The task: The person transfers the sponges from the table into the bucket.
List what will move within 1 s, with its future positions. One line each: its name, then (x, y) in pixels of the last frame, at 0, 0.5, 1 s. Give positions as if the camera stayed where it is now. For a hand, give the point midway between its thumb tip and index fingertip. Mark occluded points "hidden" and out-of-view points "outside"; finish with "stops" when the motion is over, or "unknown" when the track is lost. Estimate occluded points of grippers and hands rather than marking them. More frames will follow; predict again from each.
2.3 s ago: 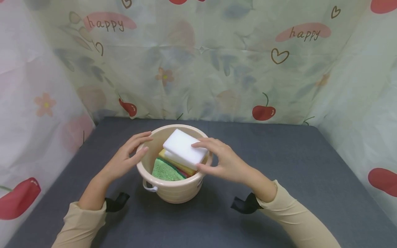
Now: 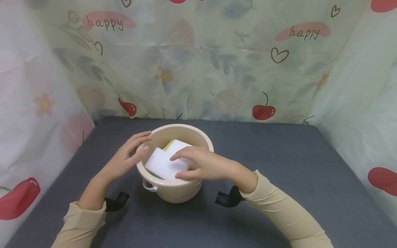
right hand: (175, 167) (181, 162) (206, 145)

